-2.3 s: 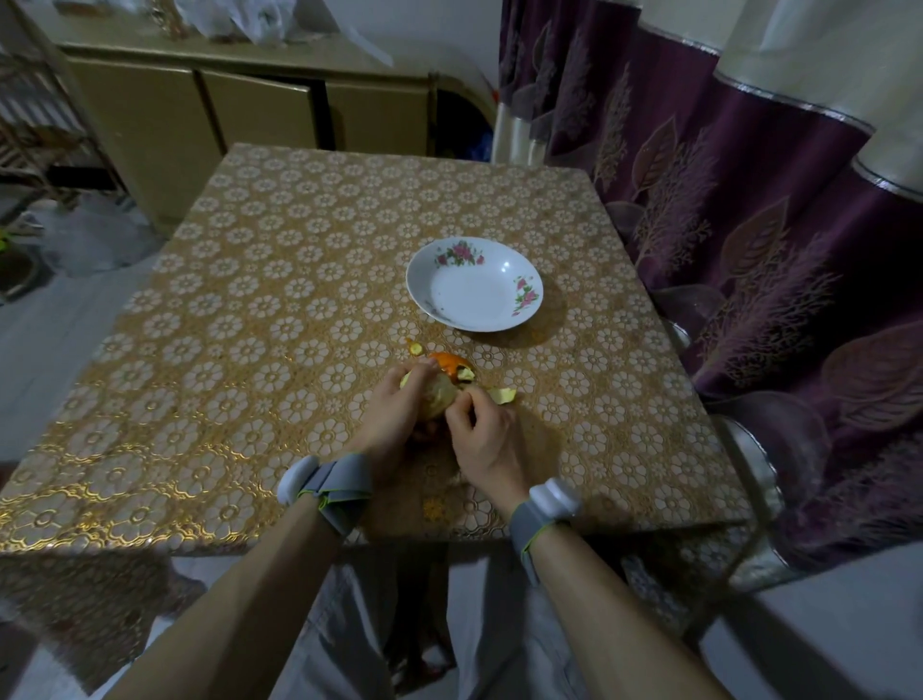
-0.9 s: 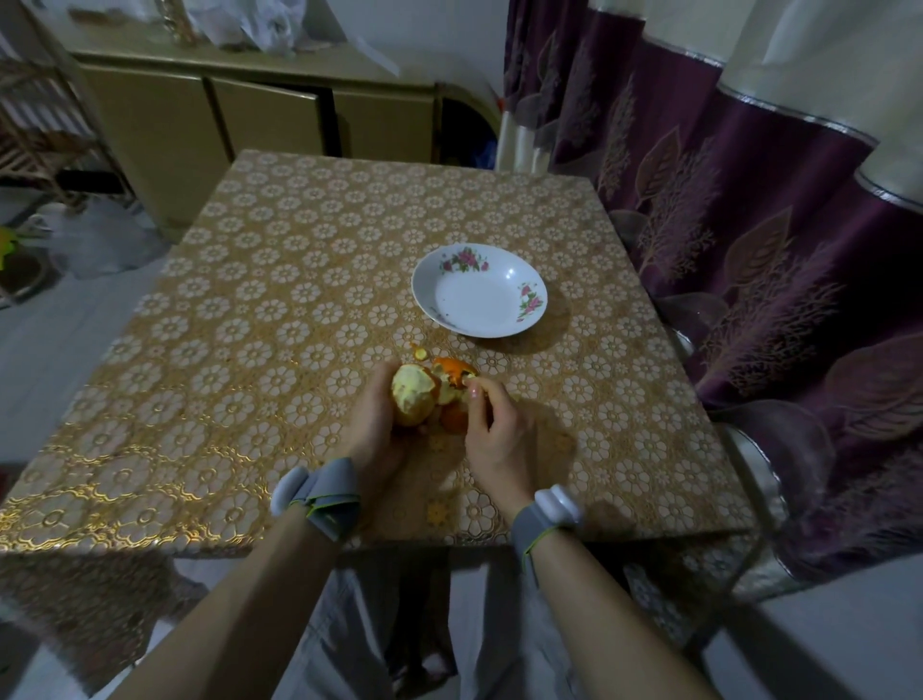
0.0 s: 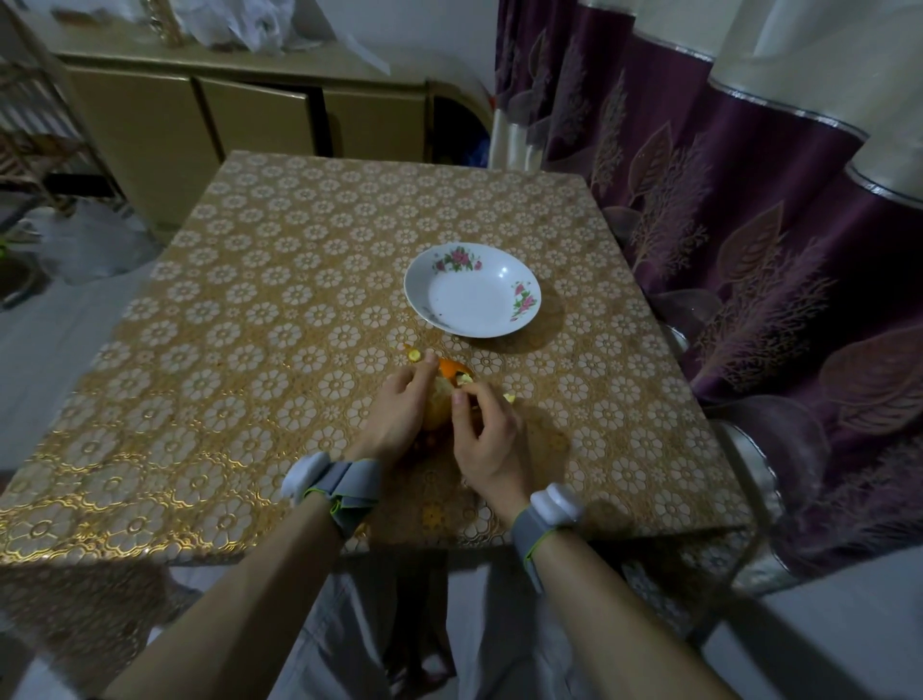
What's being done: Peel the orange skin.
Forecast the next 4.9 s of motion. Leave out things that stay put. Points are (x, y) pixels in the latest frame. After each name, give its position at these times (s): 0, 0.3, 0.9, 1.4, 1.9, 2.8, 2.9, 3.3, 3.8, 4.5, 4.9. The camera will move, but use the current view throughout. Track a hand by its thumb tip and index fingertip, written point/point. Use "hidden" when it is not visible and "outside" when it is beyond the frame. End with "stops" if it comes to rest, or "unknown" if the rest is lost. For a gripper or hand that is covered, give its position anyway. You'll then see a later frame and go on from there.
left hand: (432, 347)/(435, 360) (443, 350)/(439, 377) (449, 356)/(441, 383) (447, 362)/(437, 385) (435, 360)/(438, 368) (436, 362)/(436, 370) (439, 363)/(437, 372) (440, 359)/(447, 382) (437, 356)/(443, 371) (455, 373)/(447, 383) (448, 361)/(444, 376)
right hand: (459, 393)/(458, 402) (458, 404)/(463, 416) (465, 405)/(468, 420) (466, 400)/(465, 416) (452, 392)/(450, 416) (463, 392)/(454, 420) (462, 395)/(454, 419) (469, 393)/(459, 415) (452, 391)/(453, 413) (468, 411)/(474, 425) (463, 402)/(462, 423)

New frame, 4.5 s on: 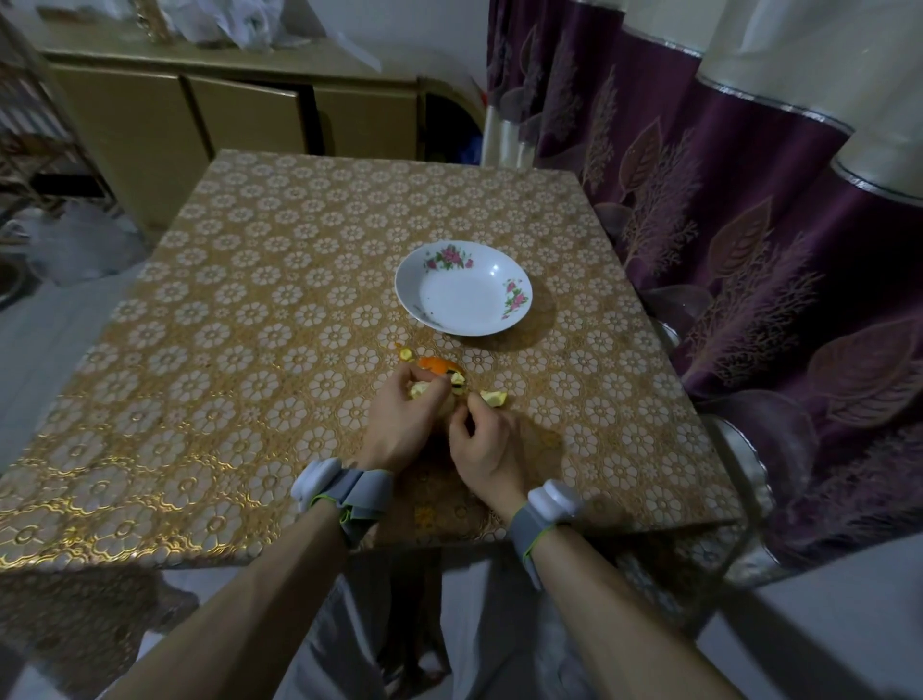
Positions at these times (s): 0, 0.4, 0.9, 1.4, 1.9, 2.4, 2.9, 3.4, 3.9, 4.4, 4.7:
partly peeled orange: (430, 401) (431, 398) (432, 400) (434, 399) (433, 402) (428, 398) (430, 399) (406, 400) (429, 390) (442, 397) (439, 394)
left hand: (445, 371)/(438, 381) (439, 359)/(435, 374) (442, 369)/(435, 377) (444, 369)/(435, 376) (448, 374)/(437, 376) (435, 363)/(431, 374) (435, 364)/(439, 376) (411, 363)/(423, 381) (417, 352)/(441, 345) (437, 351)/(450, 368) (427, 345)/(444, 370)
right hand: (459, 409)/(465, 424) (454, 400)/(453, 422) (458, 408)/(464, 422) (455, 404)/(449, 418) (453, 409)/(443, 406) (451, 399)/(450, 424) (459, 408)/(455, 413) (463, 399)/(451, 381) (436, 396)/(446, 371) (448, 417)/(453, 395) (447, 412)/(455, 382)

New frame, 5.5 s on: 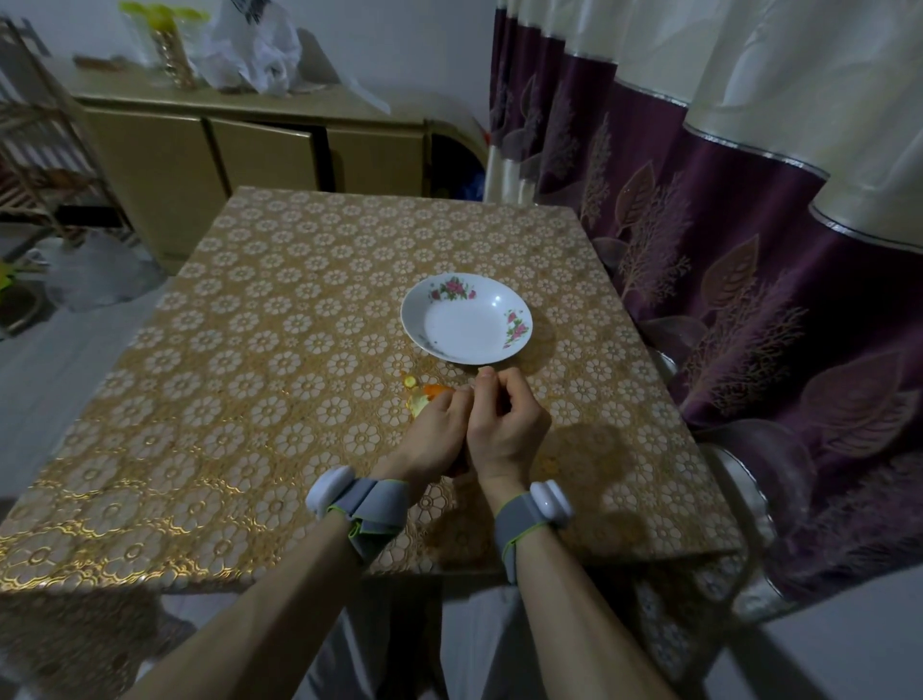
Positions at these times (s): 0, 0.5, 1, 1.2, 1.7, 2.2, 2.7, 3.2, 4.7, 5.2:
partly peeled orange: (459, 423) (460, 424) (458, 419) (459, 418) (445, 424) (452, 419) (446, 426) (453, 421) (418, 411) (448, 412)
left hand: (475, 382)/(489, 407) (462, 393)/(475, 420) (453, 395)/(464, 422) (456, 394)/(463, 419) (455, 384)/(468, 418) (451, 396)/(457, 421) (454, 391)/(468, 425) (448, 398)/(457, 423) (425, 377)/(432, 382) (443, 378)/(461, 395)
right hand: (489, 371)/(484, 400) (493, 369)/(478, 398) (493, 366)/(481, 394) (487, 363)/(481, 393) (463, 370)/(466, 400) (475, 359)/(477, 398) (461, 378)/(475, 409) (472, 355)/(477, 400) (512, 361)/(496, 404) (492, 364)/(477, 366)

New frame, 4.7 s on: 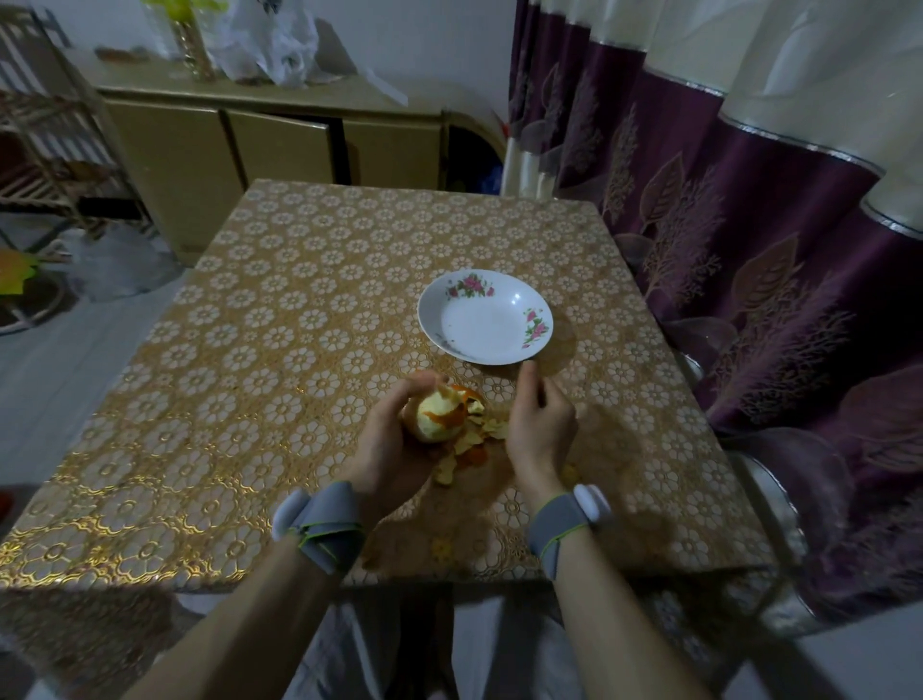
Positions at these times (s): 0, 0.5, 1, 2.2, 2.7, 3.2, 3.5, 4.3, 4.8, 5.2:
partly peeled orange: (436, 414) (467, 416) (469, 413) (466, 407) (470, 408) (467, 415) (463, 419) (413, 427) (442, 432) (446, 435)
left hand: (444, 380)/(451, 385) (462, 380)/(480, 398) (472, 381)/(491, 397) (474, 377)/(484, 388) (474, 377)/(486, 387) (489, 383)/(475, 393) (469, 386)/(462, 400) (407, 389)/(436, 423) (433, 387)/(443, 406) (437, 393)/(451, 407)
right hand: (534, 364)/(516, 408) (513, 367)/(497, 368) (498, 365)/(481, 391) (512, 363)/(493, 395) (530, 366)/(500, 400) (540, 356)/(514, 396) (530, 354)/(507, 393) (500, 371)/(512, 398) (487, 374)/(472, 392) (493, 375)/(470, 400)

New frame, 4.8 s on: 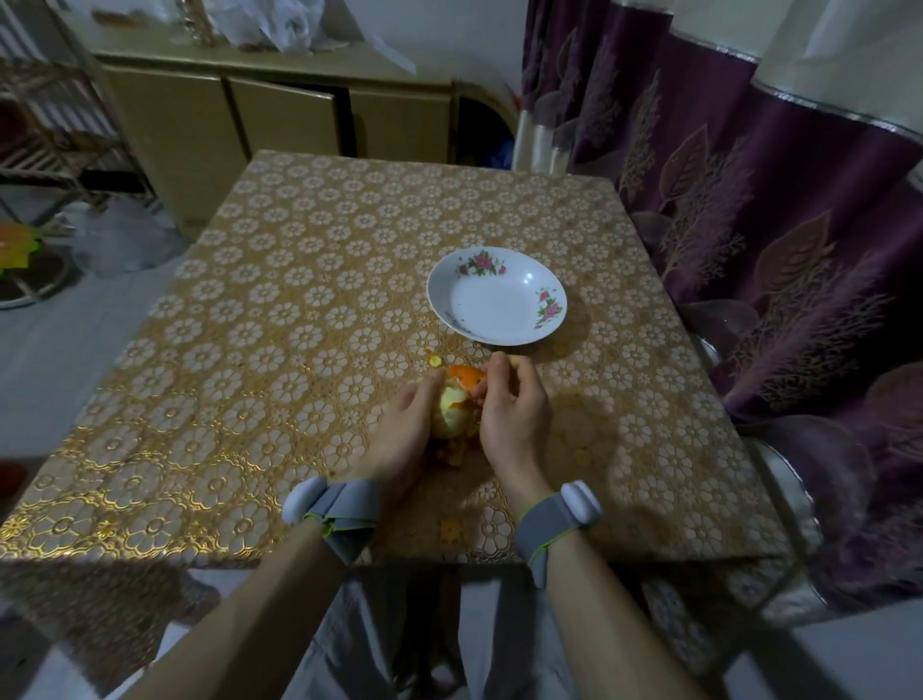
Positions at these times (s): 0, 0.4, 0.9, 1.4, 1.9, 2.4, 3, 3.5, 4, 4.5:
partly peeled orange: (453, 413) (456, 416) (448, 412) (447, 408) (452, 409) (440, 383) (449, 391) (455, 388) (464, 386) (465, 390)
left hand: (444, 366)/(454, 386) (448, 373)/(462, 387) (443, 377)/(462, 394) (447, 375)/(464, 395) (444, 373)/(465, 400) (434, 358)/(456, 378) (450, 355)/(458, 363) (469, 344)/(465, 366) (477, 354)/(473, 368) (475, 363)/(472, 374)
right hand: (500, 353)/(484, 373) (506, 355)/(482, 380) (487, 350)/(473, 383) (476, 352)/(465, 385) (490, 344)/(473, 375) (520, 353)/(493, 394) (525, 331)/(517, 362) (505, 331)/(493, 360) (511, 333)/(501, 371) (512, 351)/(502, 385)

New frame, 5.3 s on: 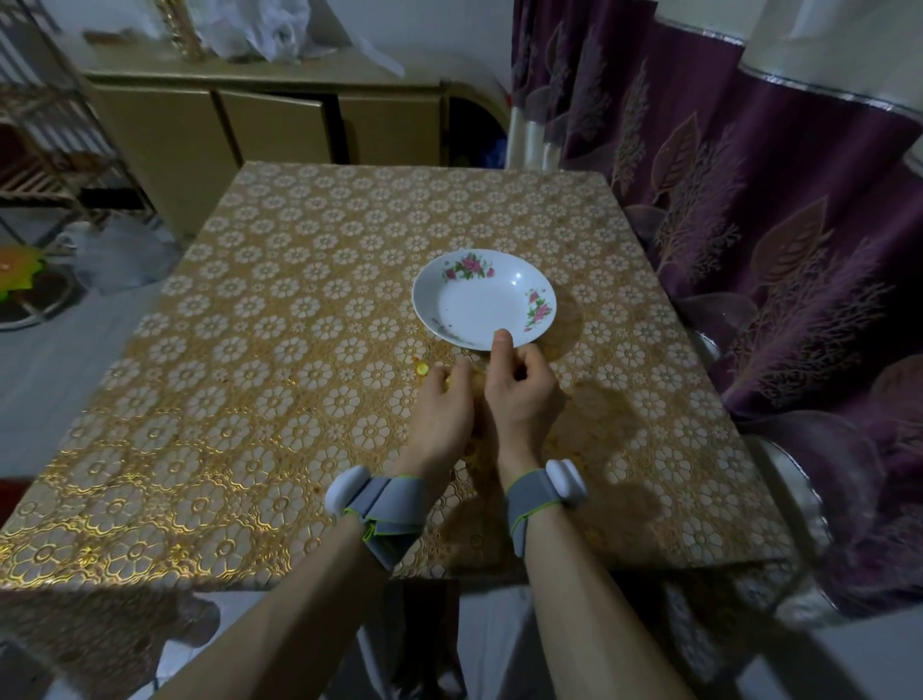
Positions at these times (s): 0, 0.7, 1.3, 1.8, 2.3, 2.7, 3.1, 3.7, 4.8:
partly peeled orange: (473, 395) (453, 389) (432, 388) (461, 389) (470, 384) (475, 383) (436, 381) (458, 379) (465, 393)
left hand: (466, 355)/(474, 371) (446, 354)/(457, 376) (430, 352)/(452, 373) (443, 355)/(462, 371) (451, 358)/(469, 374) (453, 360)/(472, 380) (422, 355)/(448, 374) (445, 358)/(465, 364) (461, 368)/(475, 375)
right hand: (502, 336)/(500, 378) (532, 323)/(526, 380) (490, 327)/(487, 356) (491, 326)/(484, 359) (526, 318)/(496, 351) (530, 316)/(494, 362) (503, 338)/(490, 368) (512, 335)/(496, 378) (502, 332)/(497, 367)

